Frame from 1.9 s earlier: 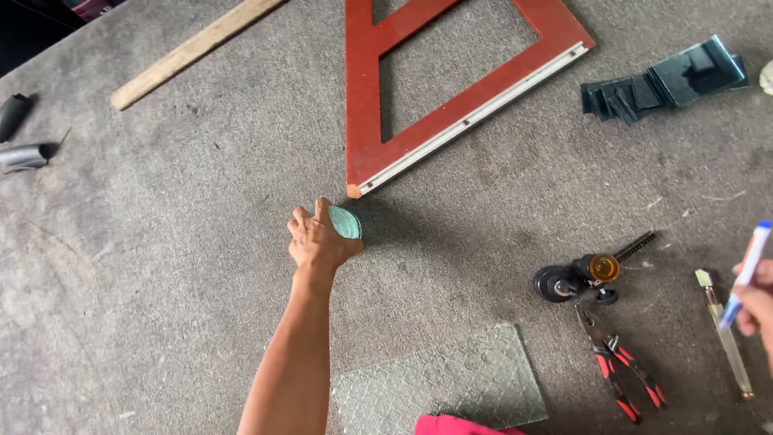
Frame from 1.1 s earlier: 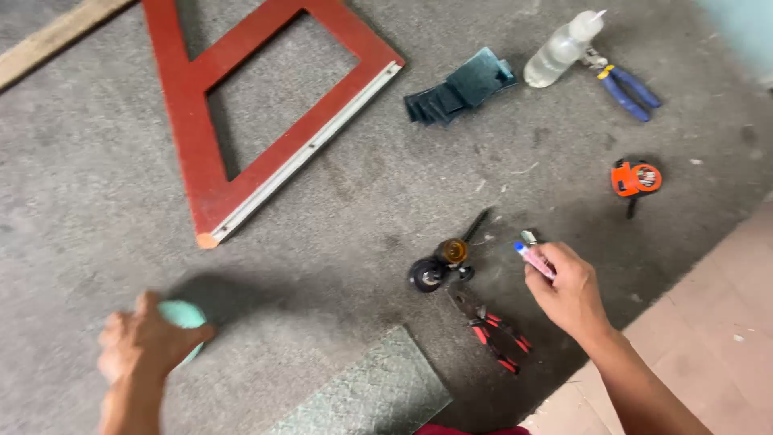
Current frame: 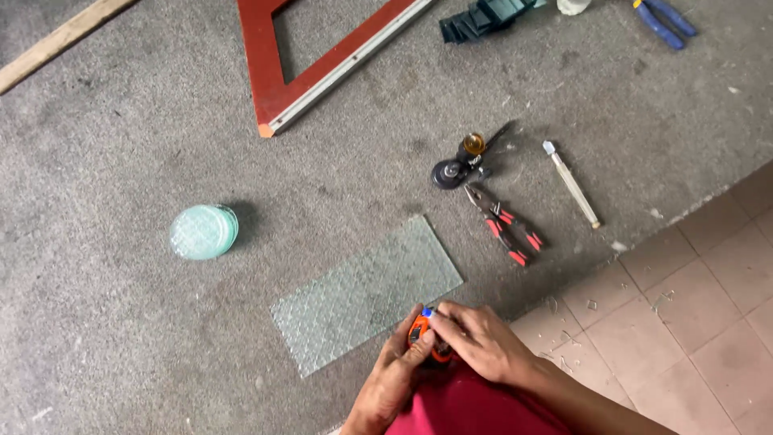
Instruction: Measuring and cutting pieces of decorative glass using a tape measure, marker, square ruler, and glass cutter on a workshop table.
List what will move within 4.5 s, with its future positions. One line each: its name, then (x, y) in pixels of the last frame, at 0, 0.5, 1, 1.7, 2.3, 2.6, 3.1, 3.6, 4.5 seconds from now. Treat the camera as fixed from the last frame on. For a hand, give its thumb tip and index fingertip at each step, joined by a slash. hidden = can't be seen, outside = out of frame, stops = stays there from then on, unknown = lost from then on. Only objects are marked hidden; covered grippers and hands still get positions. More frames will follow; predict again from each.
white and blue marker: (432, 318) (445, 360) (495, 260) (496, 240) (453, 303) (434, 324) (435, 322) (448, 324) (376, 374)
blue marker cap: hidden hidden hidden (497, 281) (468, 275) stops
orange tape measure: (426, 338) (420, 410) (297, 381) (302, 373) (302, 373) (303, 373) (304, 373) (305, 372) (310, 363)
left hand: (428, 338)/(422, 311) (428, 431)/(413, 381) (324, 366)/(300, 381) (319, 358)/(303, 361) (327, 360)/(303, 360) (328, 359)/(304, 362) (329, 360)/(305, 363) (327, 363)/(304, 362) (326, 357)/(304, 356)
right hand: (435, 322)/(441, 337) (424, 398)/(428, 369) (466, 290)/(467, 282) (486, 246)/(474, 245) (432, 306)/(433, 303) (420, 326)/(417, 324) (420, 324)/(418, 321) (429, 326)/(426, 322) (364, 368)/(359, 366)

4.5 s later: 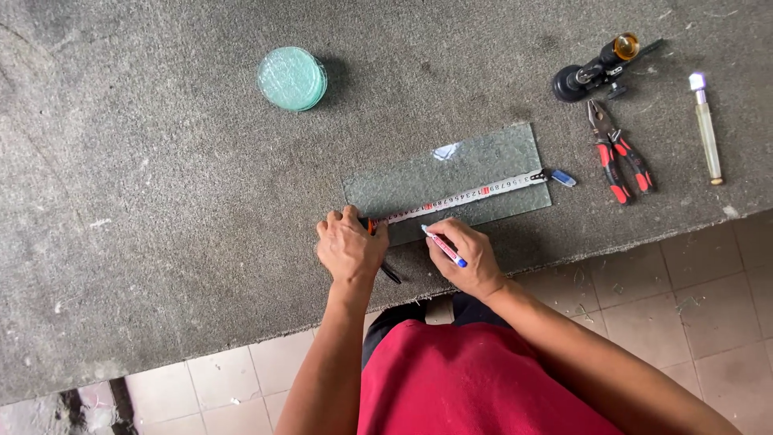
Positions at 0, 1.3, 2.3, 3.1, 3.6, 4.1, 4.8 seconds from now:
white and blue marker: (444, 247) (452, 273) (467, 173) (735, 158) (689, 50) outside (715, 161)
blue marker cap: (563, 178) (563, 178) (563, 178) (563, 178) hidden hidden (586, 151)
orange tape measure: (367, 226) (421, 273) (480, 200) (660, 182) (606, 89) (771, 86) (771, 86)
left hand: (383, 226)/(358, 221) (398, 252)/(399, 246) (368, 254)/(363, 250) (384, 229)/(376, 226) unknown
right hand: (432, 239)/(429, 235) (433, 308)/(421, 252) (478, 208)/(464, 194) (633, 195)/(712, 129) (640, 88)/(677, 53) outside (736, 150)/(721, 136)

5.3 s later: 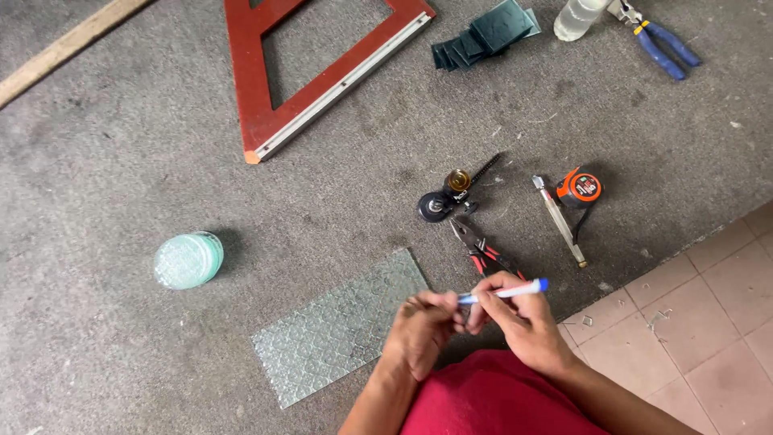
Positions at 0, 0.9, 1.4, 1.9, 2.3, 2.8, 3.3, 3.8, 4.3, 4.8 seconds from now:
white and blue marker: (505, 292) (505, 188) stops
blue marker cap: (466, 298) (504, 214) stops
rectangular patterned glass sheet: (344, 327) (368, 320) (401, 314) stops
red triangular square ruler: (280, 14) (280, 14) (280, 14) (280, 14) (296, 20) (325, 194) (303, 309) (302, 296) (283, 287) (290, 283)
pen-style glass cutter: (559, 221) (559, 221) (559, 221) (559, 221) (559, 221) (556, 219) (539, 302) (462, 353) (441, 342) (449, 344)
black circle cutter with amber knob: (449, 197) (449, 197) (449, 197) (527, 112) (553, 119) stops
left hand: (450, 297)/(445, 305) (311, 343)/(278, 364) (356, 239)/(326, 216) (365, 113)/(331, 73) (367, 103)/(330, 85) (402, 324)/(355, 310) outside/(324, 419) (380, 422)/(356, 372) (364, 404)/(335, 375) (362, 398)/(335, 367)
right hand: (485, 296)/(478, 294) (543, 238)/(551, 227) (450, 225)/(448, 180) (518, 112)/(536, 96) (560, 170)/(569, 156) (568, 243)/(563, 216) (536, 314)/(534, 304) (445, 373)/(445, 374) (426, 361)/(428, 357) (427, 360)/(429, 361)

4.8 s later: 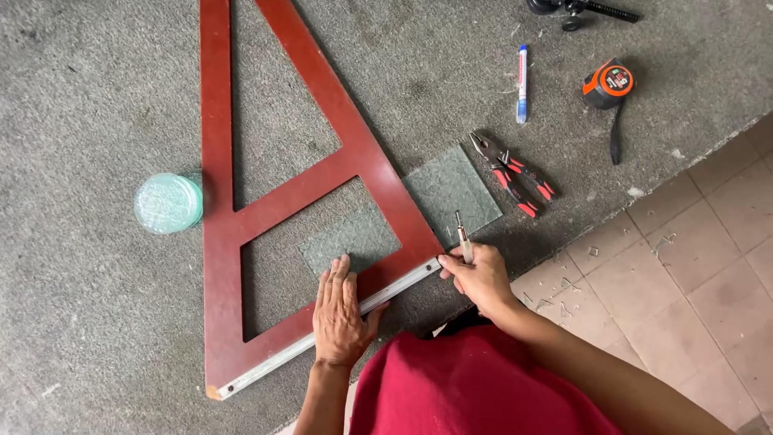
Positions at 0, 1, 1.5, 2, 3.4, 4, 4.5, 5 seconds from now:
rectangular patterned glass sheet: (401, 221) (401, 221) (401, 221) (401, 221) (401, 221) (401, 221) (385, 237) (422, 240)
red triangular square ruler: (296, 195) (276, 205) (276, 201) (278, 197) outside outside outside outside
pen-style glass cutter: (465, 244) (473, 197) (443, 198) (429, 207) hidden (494, 61) (490, 56) (490, 56)
left hand: (382, 301)/(354, 273) (424, 288)/(400, 223) (426, 286)/(402, 220) (427, 283)/(405, 215) (383, 167)/(340, 141) (311, 24)/(261, 3) (299, 263)/(278, 276) (346, 252)/(316, 254)
right hand: (444, 260)/(446, 262) (442, 199)/(443, 192) (415, 190)/(419, 190) (408, 192)/(416, 202) unknown

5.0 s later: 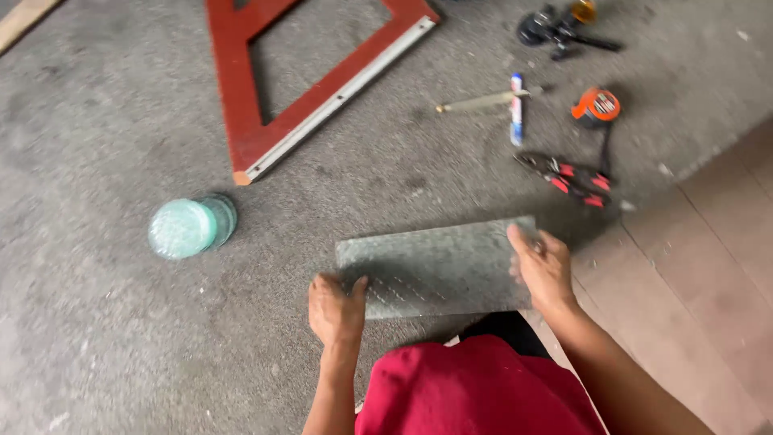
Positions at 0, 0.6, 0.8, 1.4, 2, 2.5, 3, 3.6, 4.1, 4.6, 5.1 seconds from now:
rectangular patterned glass sheet: (435, 268) (453, 283) (436, 286) (427, 285) (419, 251) (444, 249) stops
small square patterned glass piece: hidden hidden (522, 342) (673, 157) (680, 105) stops
red triangular square ruler: (272, 18) (272, 18) (272, 18) (272, 18) (272, 18) (272, 18) (272, 18) outside (365, 250) (330, 295) (340, 274)
pen-style glass cutter: (487, 100) (487, 100) (487, 100) (487, 100) (487, 100) (487, 100) (465, 90) (583, 156) (547, 273) (507, 303) (496, 287)
left hand: (368, 282)/(340, 284) (403, 248)/(364, 224) (403, 252)/(366, 229) (381, 274)/(376, 275) (378, 286)/(377, 291) (391, 287)/(361, 286) (368, 169)/(326, 149) (399, 77)/(346, 66) (458, 354)/(413, 332) (425, 374)/(390, 346) (424, 363)/(381, 338)
right hand: (514, 233)/(517, 247) (544, 304)/(533, 320) (559, 324)/(544, 337) (727, 153)/(709, 158) (671, 102)/(684, 87) (607, 91)/(605, 86) (468, 96)/(472, 85) (571, 175)/(570, 176) (536, 289)/(523, 284) (494, 323)/(490, 321) (487, 315)/(485, 315)

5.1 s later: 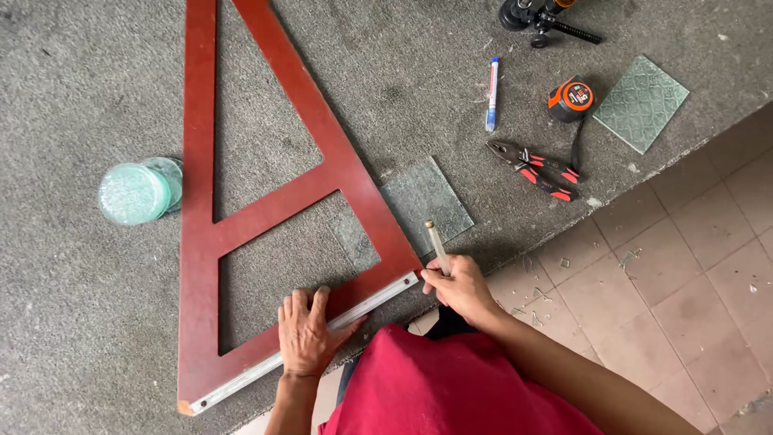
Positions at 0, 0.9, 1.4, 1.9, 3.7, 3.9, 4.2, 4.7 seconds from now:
red triangular square ruler: (274, 209) (251, 207) (250, 206) (221, 213) hidden hidden outside outside
pen-style glass cutter: (440, 251) (438, 248) (434, 247) (434, 205) hidden (634, 100) (562, 41) (542, 29)
left hand: (364, 318)/(325, 291) (405, 291)/(369, 259) (403, 291)/(369, 249) (399, 293)/(379, 234) unknown
right hand: (427, 277)/(426, 277) (424, 270)/(424, 274) (423, 269)/(425, 281) (422, 203)/(421, 199) unknown

